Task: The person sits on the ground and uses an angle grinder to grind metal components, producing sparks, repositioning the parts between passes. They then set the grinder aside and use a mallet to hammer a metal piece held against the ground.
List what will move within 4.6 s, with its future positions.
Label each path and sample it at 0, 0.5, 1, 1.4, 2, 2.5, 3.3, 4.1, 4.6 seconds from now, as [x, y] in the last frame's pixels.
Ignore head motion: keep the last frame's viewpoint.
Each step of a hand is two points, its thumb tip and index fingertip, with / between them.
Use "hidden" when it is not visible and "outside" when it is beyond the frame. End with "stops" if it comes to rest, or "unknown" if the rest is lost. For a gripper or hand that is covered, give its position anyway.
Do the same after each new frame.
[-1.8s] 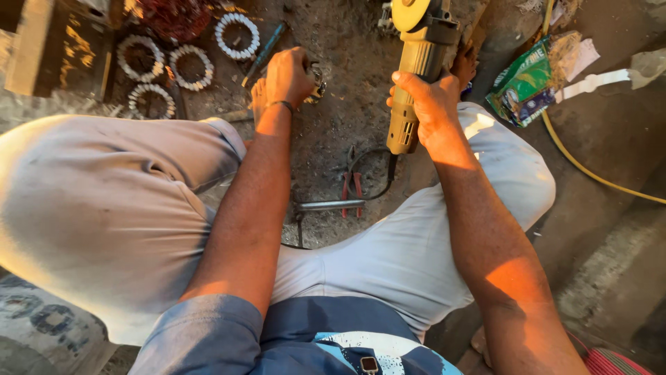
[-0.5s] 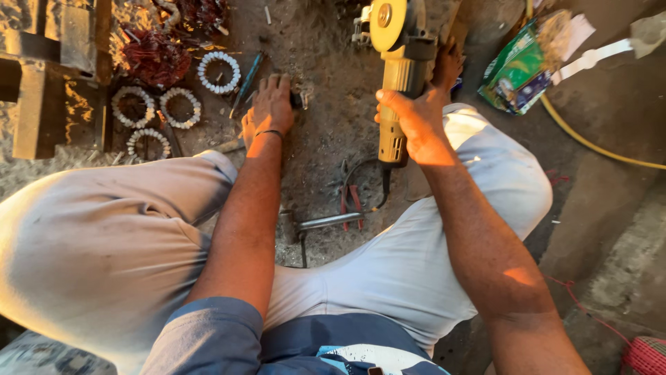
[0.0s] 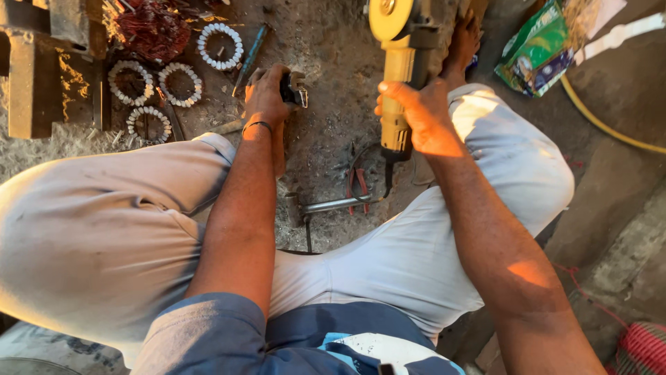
angle grinder: [402, 71] [354, 117] [355, 118] [346, 125] [341, 129] [346, 136] [342, 131] stops
left hand: [296, 101]/[290, 65] [293, 102]/[287, 66] [292, 99]/[280, 62] [286, 62]/[280, 59] [287, 62]/[284, 65] [289, 61]/[285, 64] [289, 65]/[285, 70] [290, 57]/[271, 52] [290, 57]/[268, 47]
right hand: [384, 87]/[389, 80] [337, 130]/[344, 124] [335, 131]/[344, 124] [331, 136]/[339, 126] [329, 146]/[337, 135] [333, 151]/[343, 140] [327, 145]/[336, 136] stops

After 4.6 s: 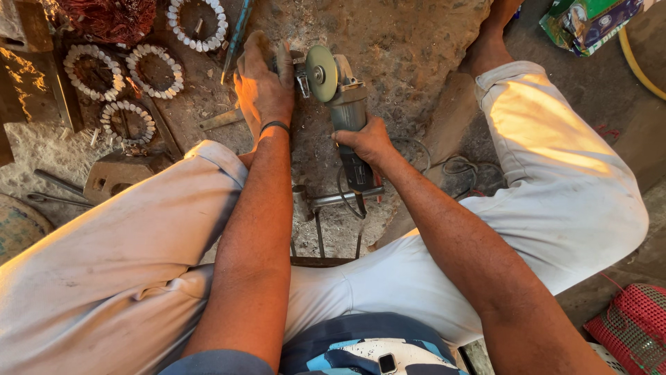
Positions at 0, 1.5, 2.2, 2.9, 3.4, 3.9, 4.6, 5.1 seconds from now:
angle grinder: [350, 115] [359, 115] [358, 119] [350, 125] stops
small dark metal motor part: [298, 73] [306, 70] [309, 80] stops
left hand: [289, 31]/[259, 18] [282, 13]/[274, 41] [289, 15]/[291, 31] [268, 3]/[286, 40] [268, 2]/[290, 36] [270, 1]/[291, 36] outside/[283, 21] outside/[274, 24]

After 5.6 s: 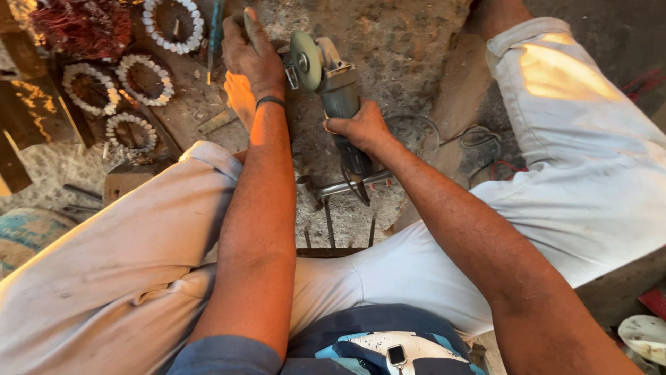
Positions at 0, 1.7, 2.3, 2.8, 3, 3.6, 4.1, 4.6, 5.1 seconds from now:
angle grinder: [340, 100] [405, 75] [368, 73] [352, 86] [348, 95] [340, 99] [337, 96] [346, 94] [367, 74]
small dark metal motor part: [286, 69] [285, 79] [287, 72] [286, 65] [290, 62] [291, 59] [288, 57] [293, 61] [272, 50]
left hand: outside outside/[187, 5] [270, 59]/[274, 20] [269, 64]/[265, 26] [273, 64]/[262, 25] [274, 67]/[259, 26] [273, 66]/[249, 26] [297, 84]/[274, 14] [273, 50]/[248, 7]
right hand: [323, 124]/[333, 108] [377, 83]/[378, 80] [347, 90]/[361, 86] [337, 110]/[349, 98] [332, 119]/[342, 105] [331, 127]/[341, 110] [330, 126]/[341, 108] [331, 117]/[339, 100] [346, 92]/[352, 84]

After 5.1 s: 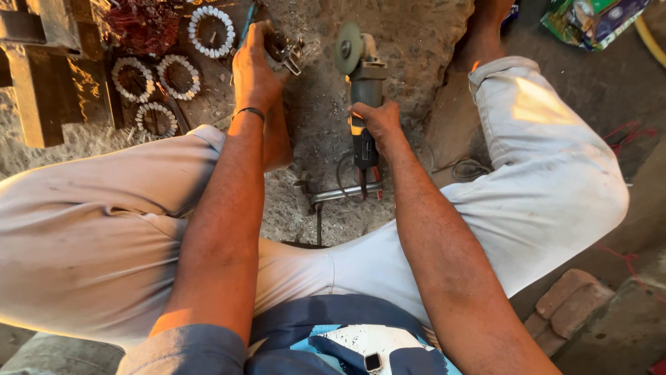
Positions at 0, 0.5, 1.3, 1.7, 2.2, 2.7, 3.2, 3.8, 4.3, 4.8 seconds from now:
small dark metal motor part: [284, 51] [289, 53] [288, 61] [295, 51] [302, 46] [290, 60] [298, 67] [301, 69] [287, 57] [293, 62]
left hand: [288, 63]/[272, 26] [291, 69]/[272, 29] [292, 87]/[280, 30] [287, 61]/[292, 23] [294, 44]/[294, 21] [302, 81]/[279, 40] [292, 55]/[292, 50] [297, 84]/[308, 55] [297, 73]/[287, 42] [298, 83]/[293, 24]
right hand: [346, 104]/[352, 101] [353, 105]/[364, 97] [357, 107]/[366, 110] [356, 95]/[366, 97] [355, 91]/[361, 84] [351, 99]/[358, 102] [351, 101]/[362, 96] stops

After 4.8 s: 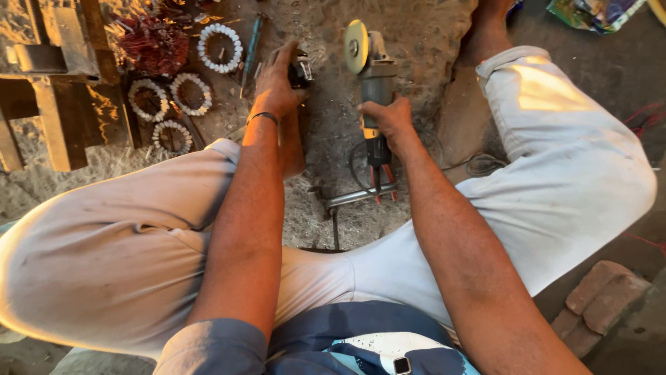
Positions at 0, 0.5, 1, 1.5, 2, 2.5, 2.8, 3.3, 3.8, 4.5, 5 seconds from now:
angle grinder: [377, 91] [381, 91] [407, 75] [413, 68] [398, 78] [396, 75] [392, 75] [383, 78] [365, 102] [353, 112] [351, 112]
blue metal chisel: [251, 52] [258, 28] [288, 68] [317, 106] [302, 54] stops
left hand: [306, 91]/[298, 34] [261, 36]/[248, 10] unknown
right hand: [358, 104]/[367, 96] [360, 100]/[370, 94] [385, 79]/[389, 80] [395, 69]/[402, 69] [383, 62]/[395, 51] [381, 64]/[389, 64] [374, 70]/[381, 70] [361, 90]/[373, 89] [349, 120]/[358, 110] [341, 132]/[353, 117] [339, 133]/[352, 115]

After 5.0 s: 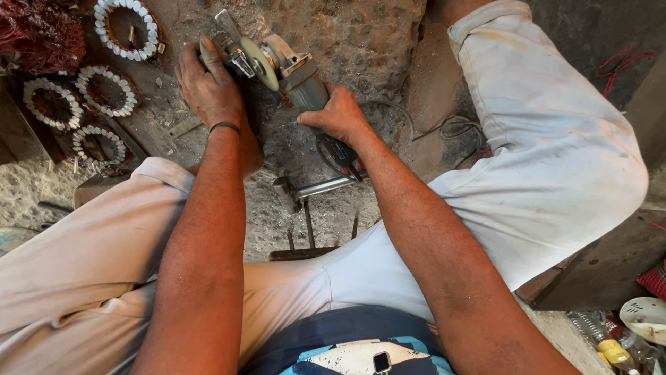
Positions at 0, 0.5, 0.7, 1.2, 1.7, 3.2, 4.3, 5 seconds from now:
left hand: [202, 23]/[202, 34] [204, 23]/[202, 35] [204, 23]/[200, 31] [207, 19]/[204, 33] [213, 16]/[204, 32] [212, 22]/[206, 44] [214, 12]/[203, 31] [213, 11]/[190, 16]
right hand: [297, 120]/[310, 92] [300, 119]/[311, 97] [298, 117]/[312, 95] [296, 114]/[311, 88] [287, 108]/[302, 80] [295, 110]/[307, 83] [290, 126]/[304, 101] [291, 125]/[305, 101]

